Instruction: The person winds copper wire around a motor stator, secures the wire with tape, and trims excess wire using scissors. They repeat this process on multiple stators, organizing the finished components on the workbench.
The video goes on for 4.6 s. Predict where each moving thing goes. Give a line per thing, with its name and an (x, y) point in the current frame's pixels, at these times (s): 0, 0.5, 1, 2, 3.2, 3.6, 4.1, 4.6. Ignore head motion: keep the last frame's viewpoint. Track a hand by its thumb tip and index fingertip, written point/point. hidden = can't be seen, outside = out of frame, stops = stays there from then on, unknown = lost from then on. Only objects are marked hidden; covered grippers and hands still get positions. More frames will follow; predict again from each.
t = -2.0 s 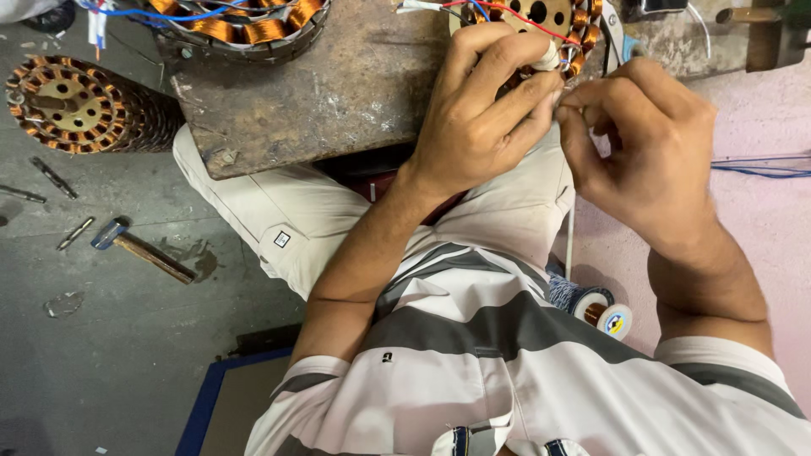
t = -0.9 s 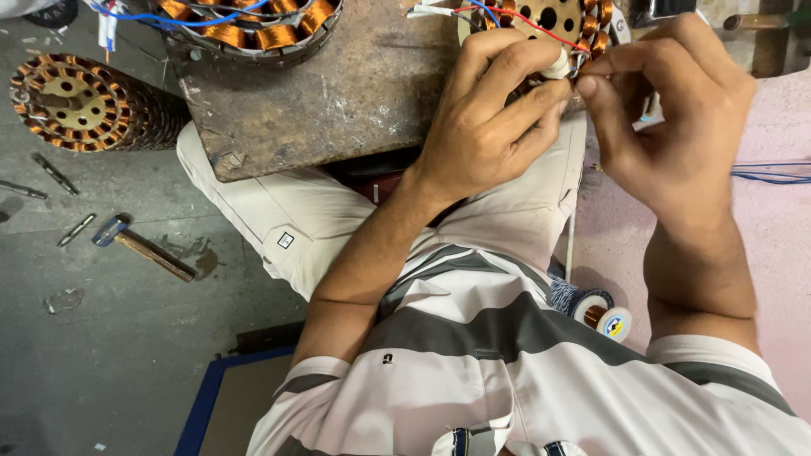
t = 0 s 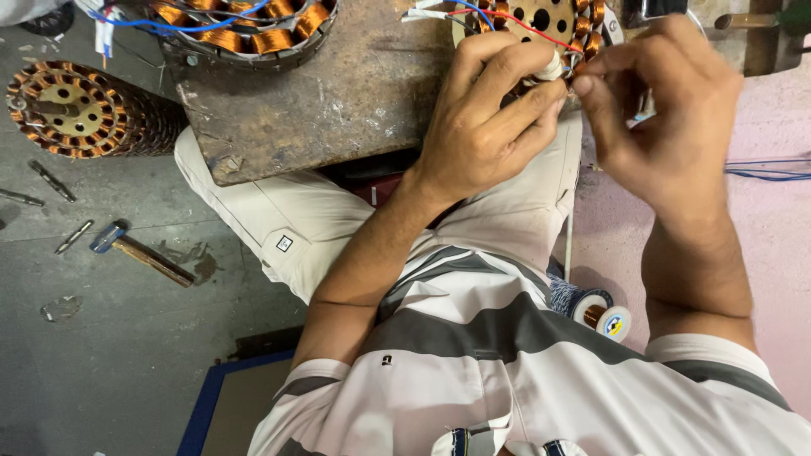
copper-wound stator with red and blue leads: (528, 24) (532, 25) (529, 22) (533, 18) (543, 16) (568, 19) (582, 16) (582, 55)
blue-handled scissors: (613, 28) (613, 28) (613, 28) (613, 28) (613, 28) (631, 36) (651, 79) (556, 204)
left hand: (552, 101)/(560, 81) (552, 104)/(562, 85) (551, 103)/(560, 84) (553, 101)/(562, 83) (555, 101)/(567, 79) (571, 95)/(579, 75) (572, 81)/(574, 69) (564, 87)/(565, 87)
right hand: (584, 87)/(597, 87) (579, 103)/(591, 105) (585, 101)/(598, 100) (571, 102)/(589, 100) (588, 91)/(601, 90) (634, 84)/(655, 75) (643, 141)/(646, 114) (610, 228)/(551, 243)

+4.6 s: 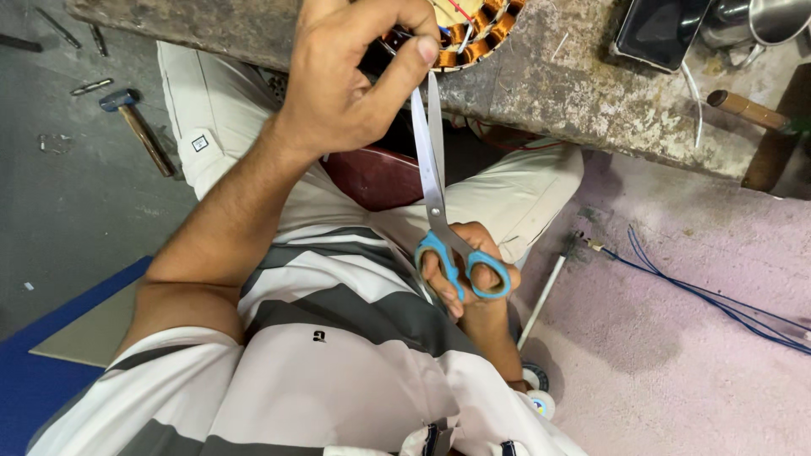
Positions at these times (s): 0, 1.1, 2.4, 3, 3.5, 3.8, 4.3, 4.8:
copper-wound stator with red and blue leads: (444, 8) outside outside outside stops
blue-handled scissors: (437, 215) (462, 195) outside stops
left hand: (420, 44)/(420, 44) (425, 46)/(425, 46) (416, 47)/(411, 24) (408, 60)/(405, 30) (407, 59)/(404, 29) (409, 59)/(406, 30) (406, 59)/(404, 29) (411, 63)/(404, 29)
right hand: (494, 274)/(432, 266) (518, 256)/(456, 249) (470, 66)/(441, 37) (440, 51)/(449, 38) (426, 47)/(424, 19) (424, 56)/(440, 36) (428, 66)/(422, 44) (444, 71)/(457, 35)

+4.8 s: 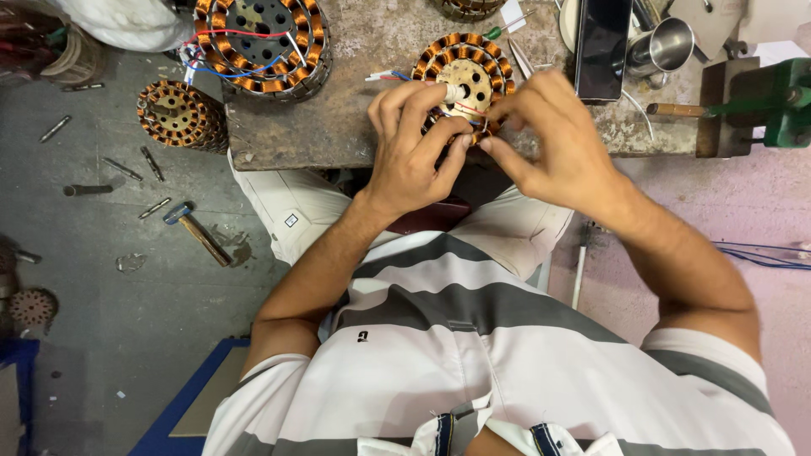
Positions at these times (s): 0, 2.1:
left hand: (469, 143)/(463, 125) (407, 140)/(385, 54)
right hand: (493, 142)/(500, 121) (418, 221)/(421, 219)

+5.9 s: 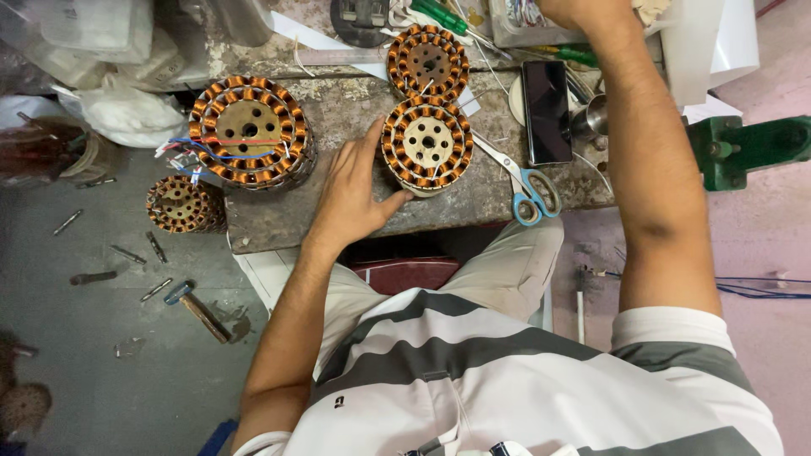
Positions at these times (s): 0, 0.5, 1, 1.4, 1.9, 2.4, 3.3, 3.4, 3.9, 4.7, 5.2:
copper-wound stator: (428, 142) (428, 140) (425, 140) (447, 152) stops
bunch of red, blue and black lead wires: hidden hidden hidden (556, 147) (511, 229) (477, 239) (454, 267) (449, 270) (432, 267) (430, 257) (445, 242)
left hand: (406, 200)/(377, 117) (407, 198)/(376, 117) (400, 190)/(372, 119) (460, 231)/(448, 181) (481, 222)/(512, 194) (492, 235)/(505, 242) (467, 268)/(466, 270) (456, 267)/(463, 267) (461, 262)/(452, 253) (463, 257)/(460, 250) (469, 238)/(465, 231)

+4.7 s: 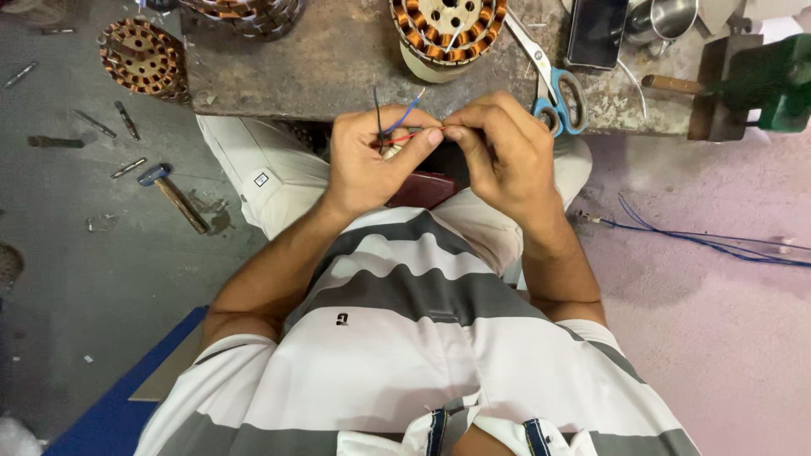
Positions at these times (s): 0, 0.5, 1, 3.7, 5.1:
copper-wound stator: (449, 14) (449, 14) (449, 14) (434, 19) (428, 13)
bunch of red, blue and black lead wires: (397, 127) (418, 110) (426, 21) (449, 53) (444, 62)
left hand: (435, 133)/(434, 125) (446, 104)/(442, 93) (444, 22)/(438, 10) (462, 52)/(458, 30) (460, 50)/(451, 32)
right hand: (450, 127)/(458, 121) (483, 94)/(479, 100) (486, 21)/(487, 9) unknown

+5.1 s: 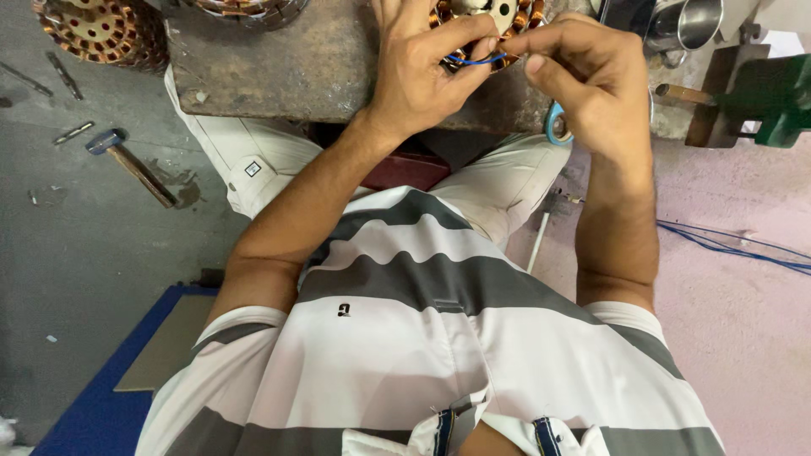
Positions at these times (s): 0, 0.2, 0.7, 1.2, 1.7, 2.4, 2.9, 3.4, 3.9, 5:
right hand: (530, 67)/(516, 48) (520, 55)/(524, 50) (528, 41)/(527, 34) (521, 20)/(524, 15) (517, 51)/(522, 42) (522, 39)/(526, 29) (522, 63)/(523, 56) (518, 65)/(523, 62) (517, 65)/(522, 60) (512, 68)/(518, 66)

